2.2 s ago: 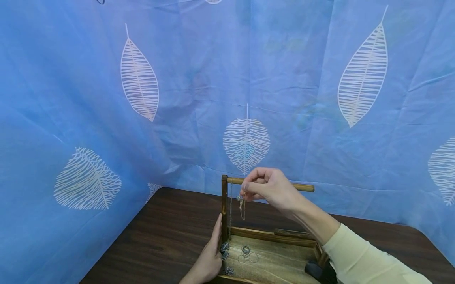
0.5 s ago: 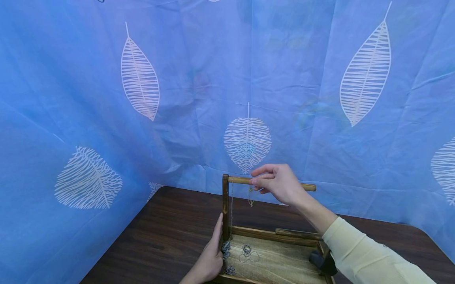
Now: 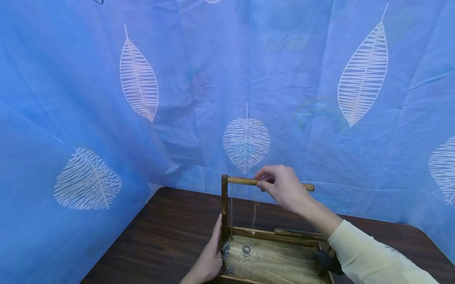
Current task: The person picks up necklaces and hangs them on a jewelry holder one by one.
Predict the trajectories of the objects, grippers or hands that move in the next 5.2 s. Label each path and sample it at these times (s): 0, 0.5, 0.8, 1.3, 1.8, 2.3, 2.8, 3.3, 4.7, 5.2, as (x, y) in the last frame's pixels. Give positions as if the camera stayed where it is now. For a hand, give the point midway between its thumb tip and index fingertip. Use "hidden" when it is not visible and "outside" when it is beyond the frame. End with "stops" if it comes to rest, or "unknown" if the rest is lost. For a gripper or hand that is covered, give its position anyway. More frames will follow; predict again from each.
thin gold necklace: (255, 207) (271, 208) (282, 208) (300, 205) (313, 204) (299, 201) (270, 206) (252, 205) (240, 205) (242, 208)
right hand: (262, 183) (280, 177) (294, 172) (317, 165) (329, 162) (312, 163) (282, 162) (261, 163) (248, 177) (254, 189)

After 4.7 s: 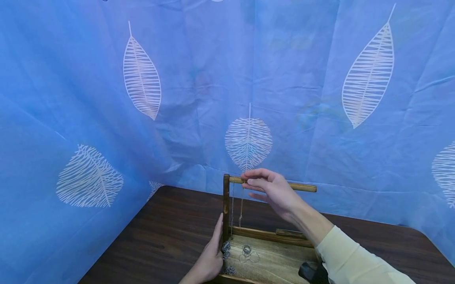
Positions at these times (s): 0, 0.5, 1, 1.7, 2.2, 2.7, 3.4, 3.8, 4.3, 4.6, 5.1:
right hand: (251, 177) (257, 189) (268, 251) (271, 279) (286, 280) (296, 282) outside (297, 283) (296, 283) (297, 283) (298, 278)

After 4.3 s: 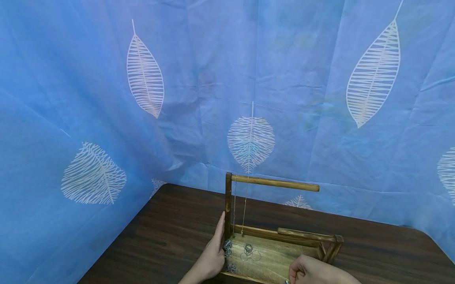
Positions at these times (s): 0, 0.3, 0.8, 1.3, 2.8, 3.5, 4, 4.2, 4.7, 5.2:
thin silver necklace with curved pendant: (287, 282) (288, 282) (288, 277) (285, 269) (267, 223) (263, 207) (260, 205) (262, 205) (275, 208) (296, 209)
right hand: (297, 282) (299, 282) (300, 277) (297, 269) (280, 198) (268, 168) (266, 164) (269, 165) (288, 169) (309, 169)

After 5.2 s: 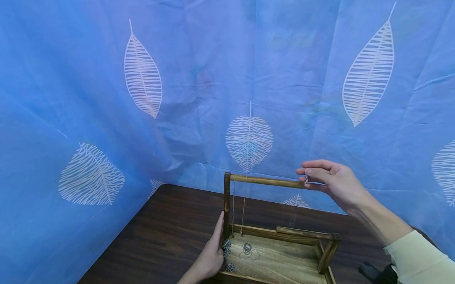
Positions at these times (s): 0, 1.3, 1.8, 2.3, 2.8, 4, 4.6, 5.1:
thin silver necklace with curved pendant: (295, 207) (311, 203) (290, 203) (263, 202) (257, 203) (254, 206) (259, 212) (259, 212)
right hand: (307, 168) (324, 166) (298, 164) (275, 163) (267, 170) (265, 203) (234, 249) (234, 269)

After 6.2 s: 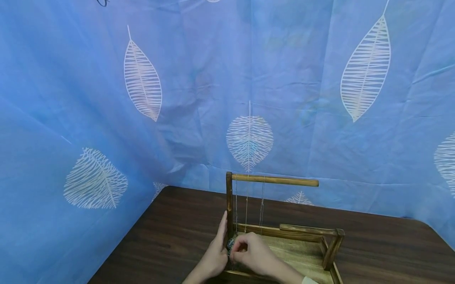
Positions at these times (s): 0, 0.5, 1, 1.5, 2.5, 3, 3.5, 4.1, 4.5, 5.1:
silver link chain necklace: (234, 265) (234, 265) (234, 265) (234, 265) (237, 261) (234, 238) (235, 217) (239, 204) (248, 207) (273, 209)
right hand: (236, 255) (238, 230) (244, 201) (243, 267) (240, 252) (242, 214) (241, 182) (243, 166) (252, 166) (281, 168)

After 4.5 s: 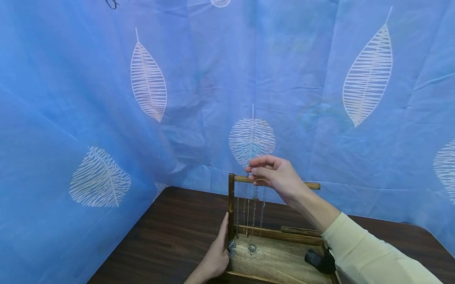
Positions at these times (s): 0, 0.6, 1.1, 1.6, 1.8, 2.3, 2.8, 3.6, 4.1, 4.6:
silver link chain necklace: (251, 207) (275, 210) (305, 215) (321, 215) (319, 215) (294, 212) (279, 211) stops
right hand: (255, 168) (284, 170) (313, 175) (331, 176) (327, 176) (304, 174) (293, 174) (297, 209) (250, 236) (237, 250)

